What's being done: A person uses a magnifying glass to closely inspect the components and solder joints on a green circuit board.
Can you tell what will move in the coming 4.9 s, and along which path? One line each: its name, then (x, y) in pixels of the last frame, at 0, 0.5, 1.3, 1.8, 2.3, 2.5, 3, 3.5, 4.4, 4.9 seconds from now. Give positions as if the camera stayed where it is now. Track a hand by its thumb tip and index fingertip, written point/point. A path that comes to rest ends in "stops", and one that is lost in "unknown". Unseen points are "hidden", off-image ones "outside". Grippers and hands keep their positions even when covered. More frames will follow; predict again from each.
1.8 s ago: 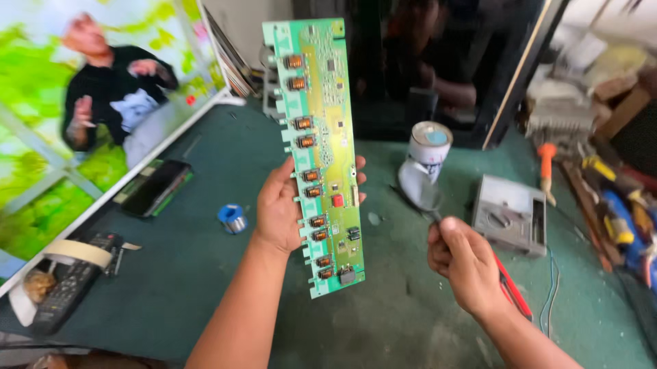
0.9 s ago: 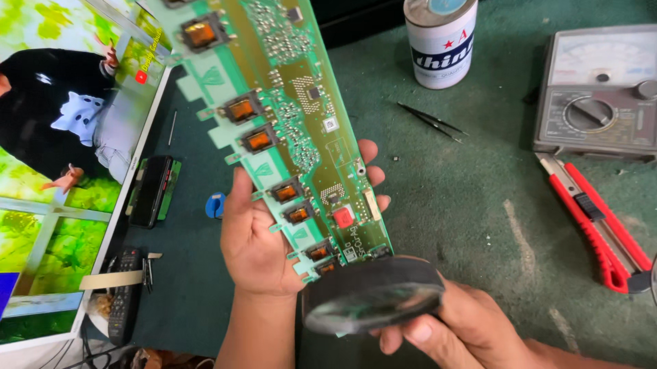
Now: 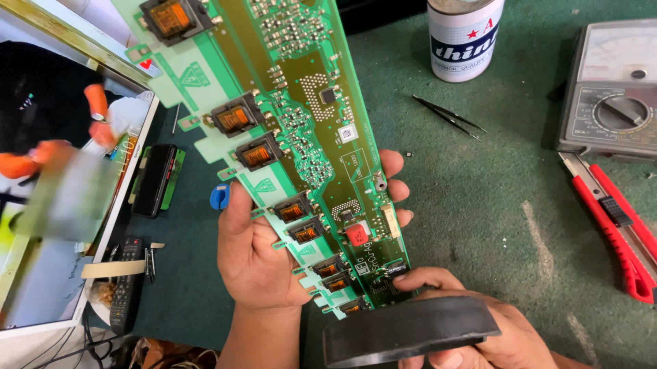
black magnifying glass: (410, 332) (411, 337) (411, 341) (408, 337) (408, 340) (408, 343) stops
left hand: (263, 222)/(241, 201) (255, 228)/(239, 203) (255, 226)/(238, 206) (260, 226)/(237, 208) (254, 232)/(238, 206) (264, 231)/(239, 210) (257, 233)/(236, 210) (264, 229)/(240, 216) stops

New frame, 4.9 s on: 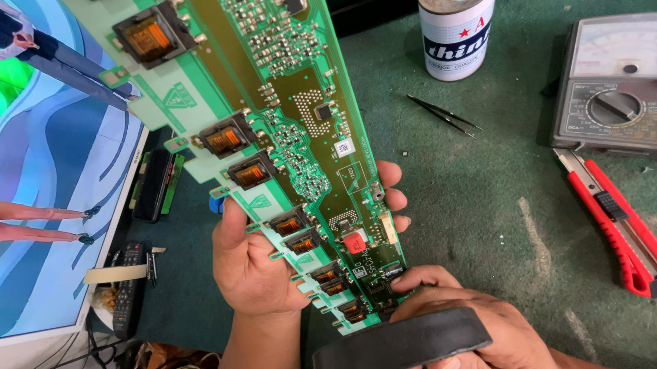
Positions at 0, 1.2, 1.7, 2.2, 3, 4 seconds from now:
long green circuit board: (315, 205) (334, 205) (339, 208) (339, 224) (336, 226) (272, 265)
black magnifying glass: (401, 340) (412, 338) (509, 324) (478, 320) (469, 332) (405, 330)
left hand: (259, 235)/(237, 216) (300, 241)/(260, 216) (273, 220)/(279, 253) (273, 230)/(273, 261) (265, 240)/(313, 220) (229, 186)/(366, 209)
right hand: outside/(415, 347) outside/(424, 355) outside outside/(476, 351) outside/(462, 346) (433, 367)/(388, 321)

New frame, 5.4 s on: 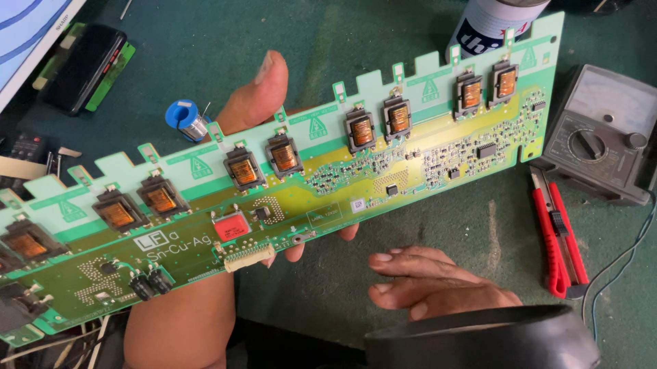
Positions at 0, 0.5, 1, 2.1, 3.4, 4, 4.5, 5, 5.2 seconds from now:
long green circuit board: (277, 189) (280, 190) (271, 174) (242, 134) (303, 74) (275, 74) (272, 93) (273, 89) (273, 87)
black magnifying glass: (480, 341) (484, 341) outside (589, 120) (393, 243) (389, 280) (402, 289) (404, 294) (403, 294)
left hand: (280, 62)/(398, 165) (286, 64)/(395, 165) (272, 60)/(382, 169) (186, 5)/(356, 115) (215, 42)/outside (167, 45)/(278, 13) (160, 59)/(247, 23) (180, 72)/(156, 9) (167, 68)/(171, 11)
right hand: (426, 335)/(419, 324) (445, 339)/(419, 324) (611, 168)/(621, 197) (553, 216)/(542, 234) (394, 344)/(369, 354) (389, 363)/(362, 353) (390, 360)/(362, 351) (391, 357)/(361, 345) (391, 356)/(363, 351)

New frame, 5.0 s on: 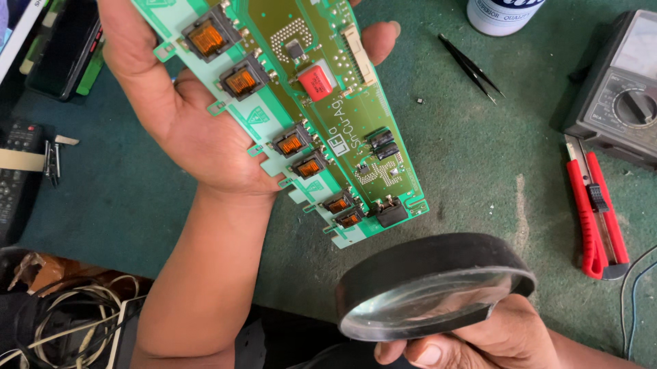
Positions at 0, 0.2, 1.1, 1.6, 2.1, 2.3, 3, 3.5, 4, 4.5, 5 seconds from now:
long green circuit board: (272, 51) (272, 50) (297, 47) (414, 90) (474, 179) (475, 181) (397, 110) (350, 61) outside (331, 9) (309, 6)
black magnifying glass: (435, 288) (435, 290) (434, 288) outside outside outside outside outside outside outside outside
left hand: (153, 32)/outside (138, 28)/outside outside (352, 15)/(494, 19) (487, 122)/(551, 171) (435, 77)/(553, 157) (499, 161)/outside (412, 154)/outside (422, 117)/(377, 32) (441, 126)/(363, 39) (421, 127)/(331, 29)
right hand: (424, 363)/(386, 346) (424, 363)/(389, 353) (433, 368)/(406, 356) outside/(596, 242) outside outside (611, 156)/(643, 193) (600, 127)/outside (615, 149)/outside (584, 156)/(647, 189) (553, 147)/(609, 174)

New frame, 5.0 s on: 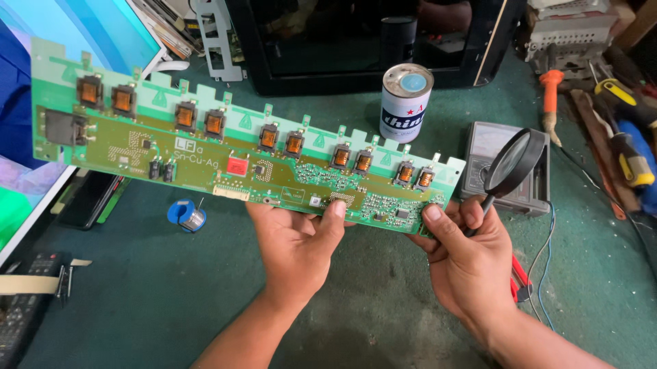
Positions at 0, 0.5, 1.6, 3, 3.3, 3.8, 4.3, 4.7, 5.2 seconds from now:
long green circuit board: (277, 162) (235, 176) (248, 175) (261, 184) (261, 185) (261, 185) (261, 185) (261, 185) (217, 184)
black magnifying glass: (514, 163) (452, 149) (471, 162) (403, 333) (402, 336) (401, 336) (400, 337) (401, 337) (406, 334)
left hand: (340, 215)/(287, 173) (310, 221)/(245, 185) (281, 212)/(270, 187) (295, 211)/(268, 178) (295, 210)/(266, 177) (295, 210)/(268, 178) (295, 211)/(264, 176) (295, 210)/(263, 177) (253, 213)/(215, 196)
right hand: (433, 219)/(467, 231) (395, 210)/(425, 217) (432, 209)/(437, 215) (422, 355)/(442, 368) (421, 354)/(437, 364) (420, 354)/(440, 363) (419, 355)/(440, 362) (423, 354)/(441, 361) (430, 348)/(435, 356)

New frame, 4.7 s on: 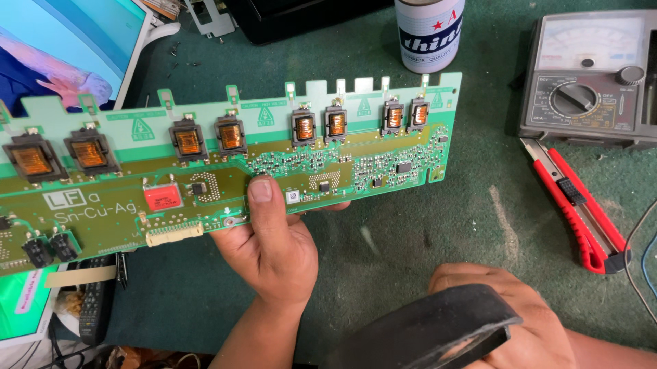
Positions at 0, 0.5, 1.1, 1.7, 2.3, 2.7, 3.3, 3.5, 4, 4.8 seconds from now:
long green circuit board: (218, 167) (162, 178) (160, 184) (161, 186) (167, 182) (169, 183) (170, 185) (169, 185) (172, 180) (192, 183)
black magnifying glass: (424, 332) (432, 325) (429, 323) (429, 324) (425, 321) (427, 320) (430, 323) (431, 321) (460, 310) (382, 342)
left hand: (268, 190)/(222, 154) (216, 204)/(171, 191) (216, 205)/(157, 191) (215, 205)/(147, 184) (221, 202)/(149, 180) (221, 203)/(154, 179) (222, 203)/(152, 173) (223, 203)/(157, 176) (228, 202)/(172, 186) (245, 206)/(189, 186)
right hand: (453, 361)/(482, 357) (463, 349)/(475, 346) (453, 340)/(467, 338) (458, 341)/(466, 340) (451, 336)/(480, 342) (455, 345)/(488, 353) (454, 343)/(480, 350) (454, 345)/(491, 358) (490, 307)/(443, 288) (417, 362)/outside

